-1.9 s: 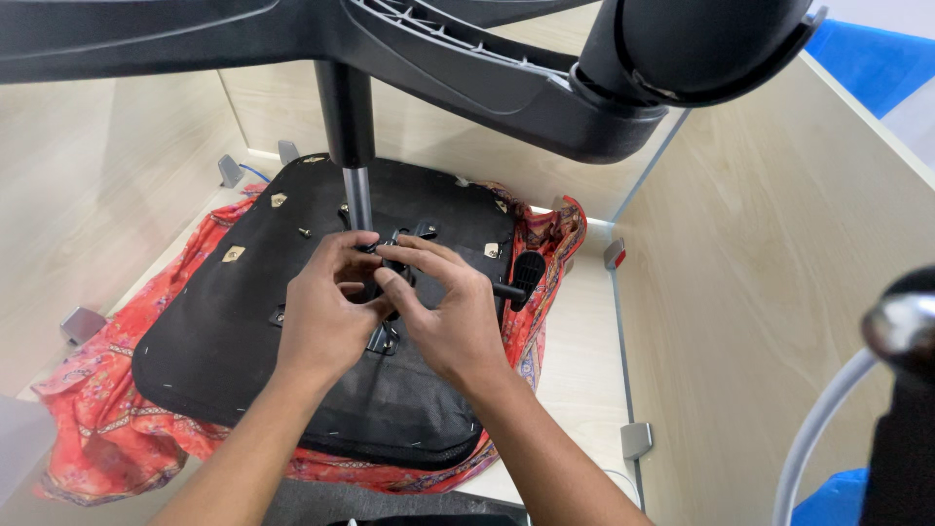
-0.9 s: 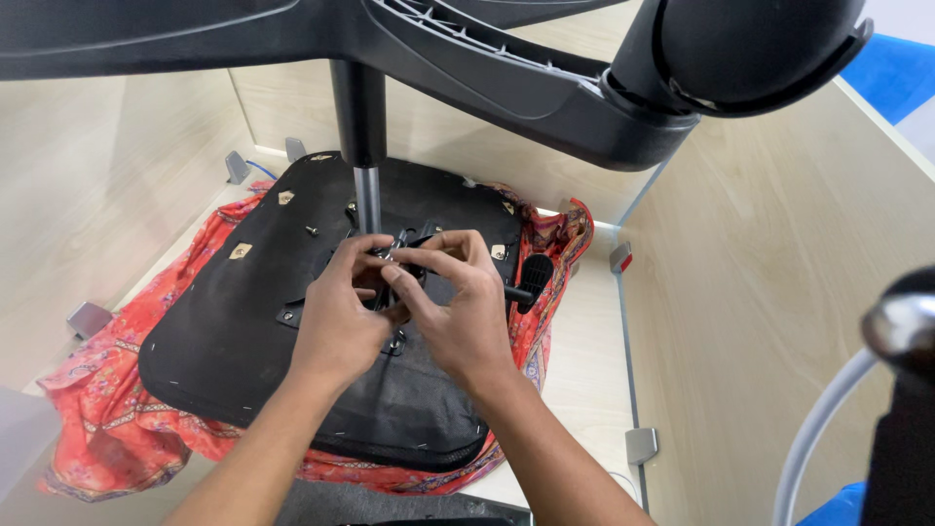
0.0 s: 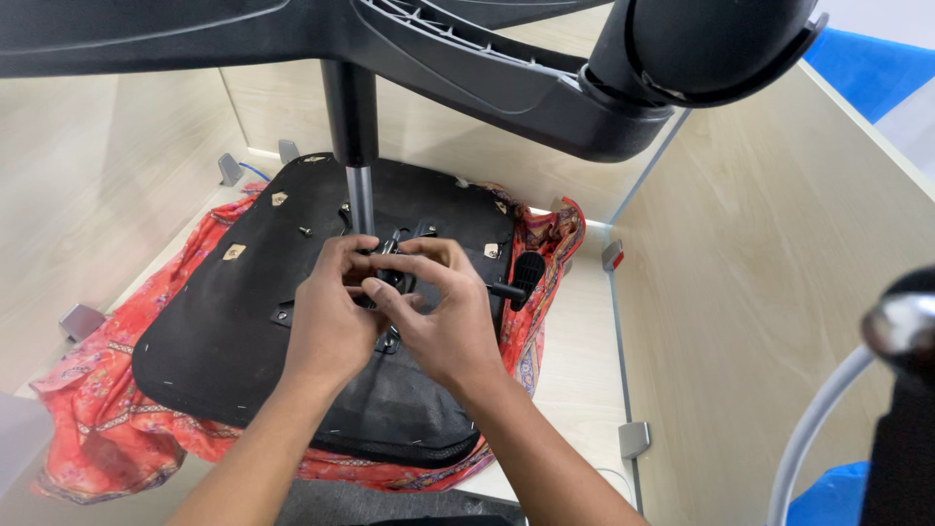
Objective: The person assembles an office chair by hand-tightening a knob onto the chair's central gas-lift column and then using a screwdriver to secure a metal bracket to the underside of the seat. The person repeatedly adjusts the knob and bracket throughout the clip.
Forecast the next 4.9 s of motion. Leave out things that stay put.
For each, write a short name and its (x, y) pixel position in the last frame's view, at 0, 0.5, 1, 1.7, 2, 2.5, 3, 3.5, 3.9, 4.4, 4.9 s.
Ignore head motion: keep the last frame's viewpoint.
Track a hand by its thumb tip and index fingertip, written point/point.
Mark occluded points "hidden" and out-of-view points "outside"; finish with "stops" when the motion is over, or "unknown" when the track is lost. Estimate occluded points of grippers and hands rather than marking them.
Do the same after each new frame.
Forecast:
black-handled screwdriver: (384, 276) (383, 278) (383, 283) (377, 277) (380, 278) (378, 278) (370, 281) (365, 291) (369, 285) stops
left hand: (405, 297)/(374, 245) (398, 295)/(376, 249) (395, 297)/(375, 251) (386, 302)/(376, 264) (389, 300)/(378, 260) (387, 298)/(377, 261) (378, 294)/(369, 249) (387, 311)/(376, 271) (381, 306)/(367, 280) (376, 303)/(361, 282) (383, 305)/(360, 285)
right hand: (374, 288)/(381, 258) (370, 292)/(376, 258) (379, 293)/(383, 268) (382, 278)/(376, 250) (375, 278)/(375, 241) (379, 279)/(376, 249) (376, 278)/(367, 255) (358, 293)/(356, 264) (371, 286)/(365, 258) (379, 291)/(372, 264) (356, 291)/(359, 263)

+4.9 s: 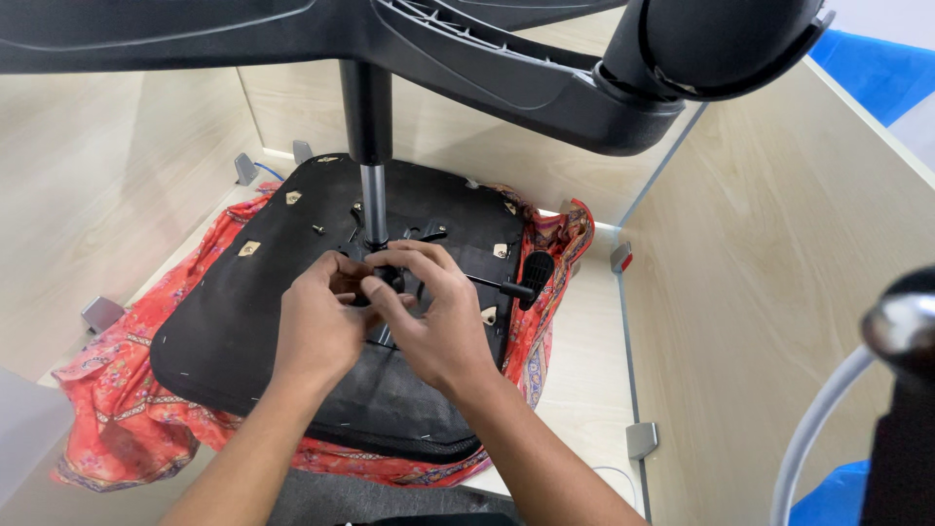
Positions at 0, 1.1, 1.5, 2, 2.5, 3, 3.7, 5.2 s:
left hand: (395, 298)/(372, 279) (405, 287)/(387, 257) (408, 290)/(390, 261) (411, 295)/(399, 254) (402, 291)/(395, 252) (394, 286)/(383, 250) (403, 282)/(395, 252) (393, 286)/(367, 262)
right hand: (370, 283)/(373, 256) (382, 283)/(378, 251) (385, 288)/(383, 261) (388, 277)/(389, 245) (392, 269)/(393, 239) (386, 264)/(388, 238) (370, 273)/(374, 241) (365, 287)/(368, 256)

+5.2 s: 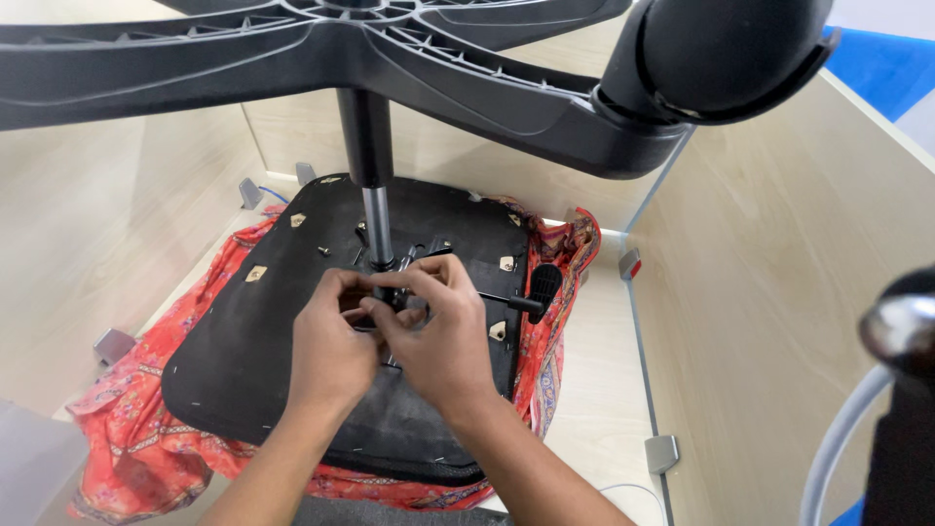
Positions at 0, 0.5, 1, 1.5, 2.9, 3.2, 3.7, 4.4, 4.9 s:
black-handled screwdriver: (384, 297) (391, 287) (408, 279) (410, 282) (391, 292) (416, 273) (407, 282) (406, 277) (429, 284)
left hand: (402, 304)/(375, 280) (387, 302)/(385, 283) (415, 302)/(408, 267) (421, 299)/(408, 267) (405, 298)/(402, 268) (406, 297)/(402, 245) (413, 302)/(401, 262) (412, 308)/(410, 271) (422, 310)/(412, 277)
right hand: (374, 307)/(376, 275) (389, 288)/(398, 255) (395, 289)/(409, 258) (398, 292)/(414, 263) (400, 285)/(399, 259) (416, 278)/(423, 251) (407, 283)/(397, 252) (411, 278)/(408, 246) (431, 284)/(428, 259)

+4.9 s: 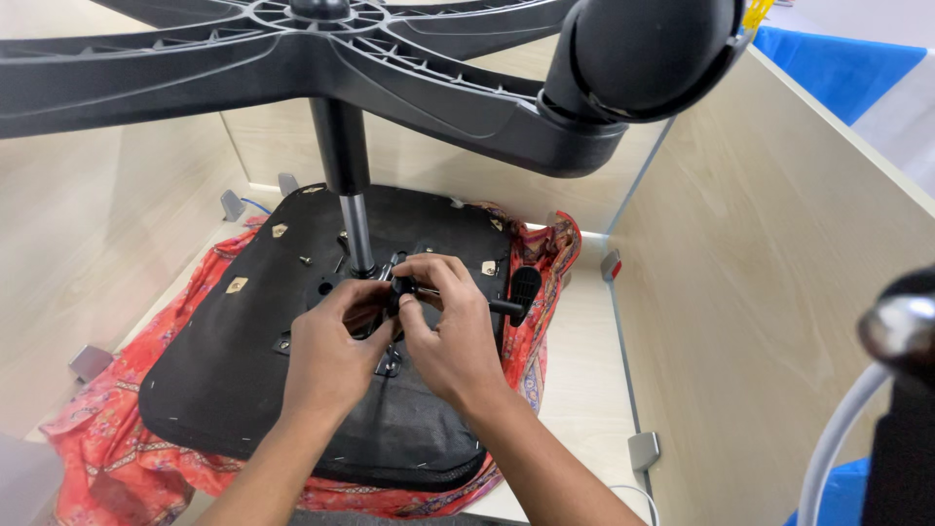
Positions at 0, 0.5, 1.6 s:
black-handled screwdriver: (399, 292) (374, 297) (366, 293)
right hand: (399, 292)/(396, 268) (370, 310)/(379, 282) (358, 315)/(371, 278)

